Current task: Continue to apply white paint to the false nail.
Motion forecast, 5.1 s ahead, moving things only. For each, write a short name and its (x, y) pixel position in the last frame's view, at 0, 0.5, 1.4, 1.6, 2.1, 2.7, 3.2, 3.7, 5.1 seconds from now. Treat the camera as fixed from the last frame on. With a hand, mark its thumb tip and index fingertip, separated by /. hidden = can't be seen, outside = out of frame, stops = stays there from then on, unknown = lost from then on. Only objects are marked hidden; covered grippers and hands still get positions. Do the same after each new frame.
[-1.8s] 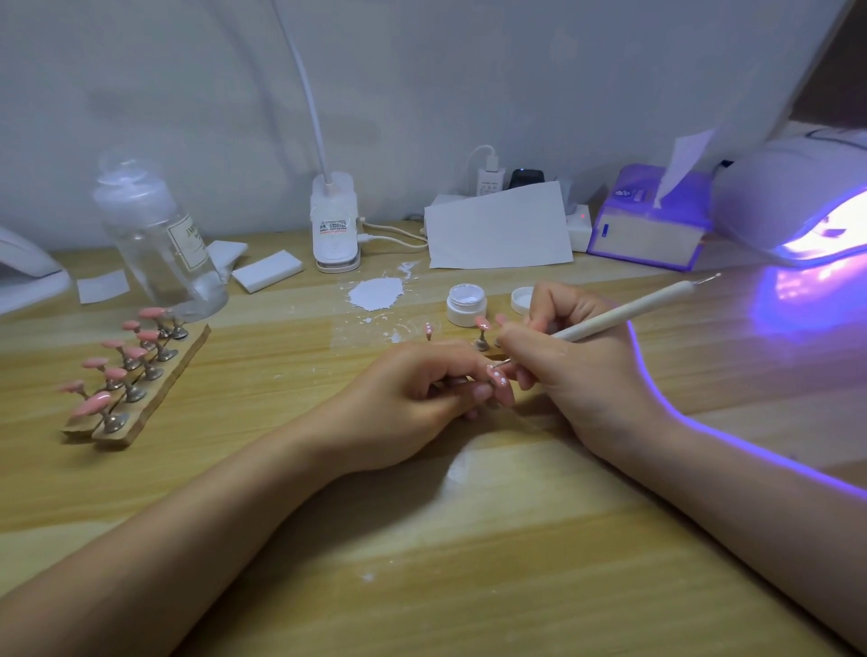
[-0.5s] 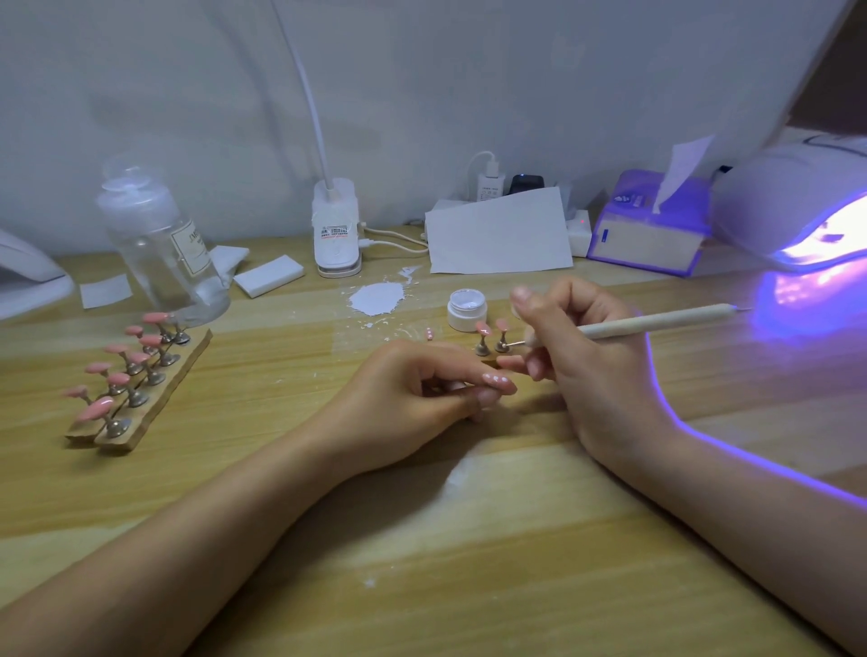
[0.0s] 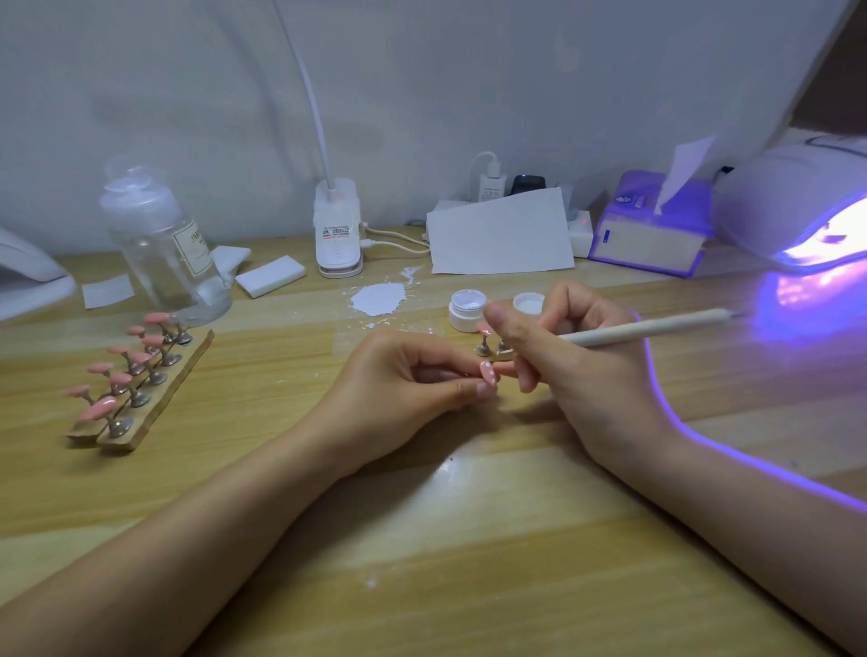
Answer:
right hand: (494, 306)/(544, 341) (488, 339)/(546, 356) (485, 343)/(538, 356) (486, 343)/(540, 354) (484, 343)/(536, 357) (484, 347)/(536, 359) (487, 342)/(537, 355) stops

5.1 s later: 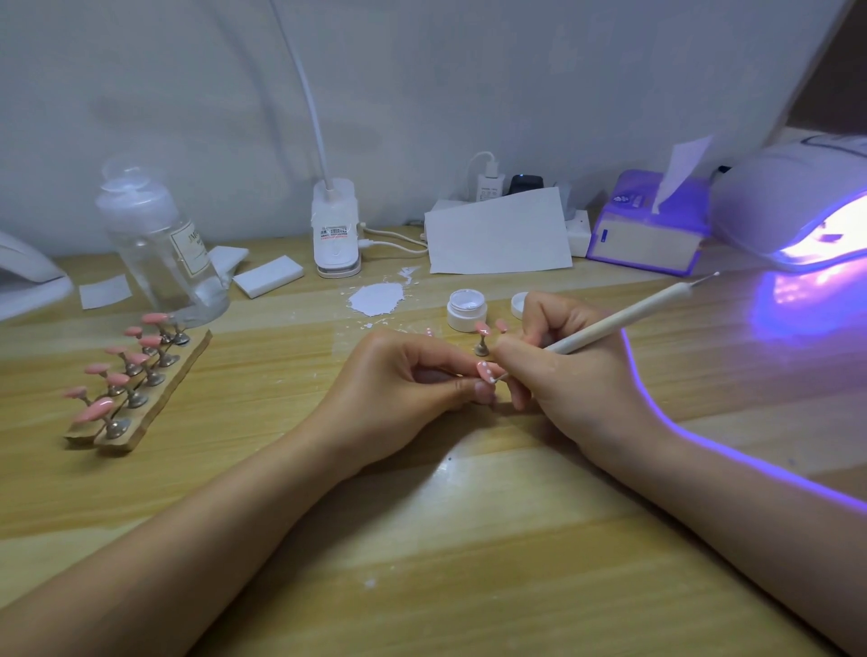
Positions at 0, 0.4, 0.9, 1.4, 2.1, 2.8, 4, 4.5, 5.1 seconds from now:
white dotting pen: (606, 325) (607, 325) (633, 331) (634, 322) (630, 320) (632, 322) (622, 333) (516, 220) (490, 236)
pink false nail on metal stand: (485, 373) (486, 373) (487, 364) (445, 297) (458, 336) (439, 335) stops
pink false nail on metal stand: (482, 337) (482, 337) (482, 337) (482, 337) (482, 337) (482, 337) (501, 372) stops
wooden nail holder strip: hidden hidden (509, 359) (509, 359) (482, 359) (476, 363) (512, 360) stops
left hand: (500, 396)/(510, 379) (497, 395)/(507, 379) (489, 381)/(499, 375) (449, 300)/(459, 276) (478, 348)/(465, 272) (481, 345)/(474, 315) (497, 383)/(518, 388) (512, 382)/(521, 384) (504, 380)/(515, 387)
right hand: (483, 340)/(535, 356) (483, 338)/(538, 356) (498, 316)/(561, 349) (515, 300)/(556, 333) (511, 299)/(552, 333) (510, 296)/(551, 336) (504, 276)/(534, 309) (454, 245)/(497, 256) (456, 273)/(481, 273)

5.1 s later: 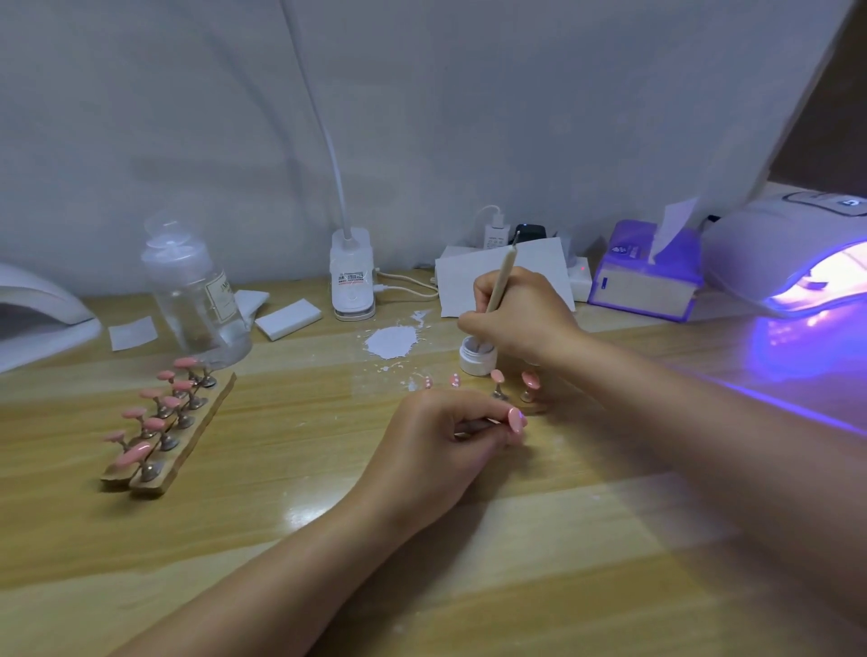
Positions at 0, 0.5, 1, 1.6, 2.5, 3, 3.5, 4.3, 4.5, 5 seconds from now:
white dotting pen: (500, 287) (619, 357) (639, 382) (630, 379) (629, 379) (629, 379) (629, 380) (637, 379) (639, 379) (628, 379)
right hand: (468, 320)/(493, 322) (514, 311)/(529, 358) (519, 376)/(562, 398) (512, 382)/(561, 405) (512, 383)/(562, 404) (512, 384)/(559, 403) (512, 382)/(559, 403) (519, 371)/(566, 394) (518, 371)/(558, 398) (514, 384)/(565, 406)

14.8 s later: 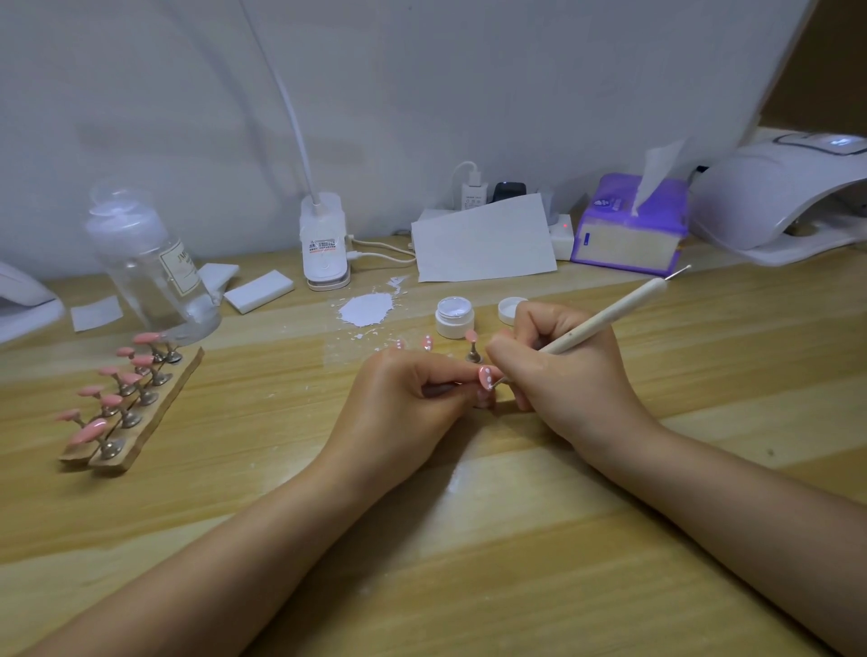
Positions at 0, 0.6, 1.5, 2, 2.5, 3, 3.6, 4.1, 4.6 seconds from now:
white dotting pen: (591, 325) (590, 325) (631, 326) (649, 316) (644, 315) (638, 316) (636, 312) (639, 322) (596, 245)
pink false nail on metal stand: (485, 378) (485, 378) (488, 375) (441, 299) (455, 338) stops
pink false nail on metal stand: (473, 344) (473, 344) (473, 344) (473, 344) (473, 344) (473, 344) (479, 351) (491, 385) (497, 388)
left hand: (484, 387)/(505, 373) (483, 388)/(504, 376) (484, 387)/(502, 382) (453, 303)/(447, 247) (461, 344)/(463, 299) (469, 356)/(472, 315) (476, 341)/(483, 346) (484, 394)/(503, 402) (488, 393)/(510, 395)
right hand: (482, 344)/(531, 365) (482, 342)/(528, 365) (515, 309)/(561, 344) (543, 272)/(561, 326) (535, 279)/(549, 321) (531, 284)/(562, 322) (544, 267)/(554, 321) (526, 274)/(553, 320) (490, 218)/(518, 264)

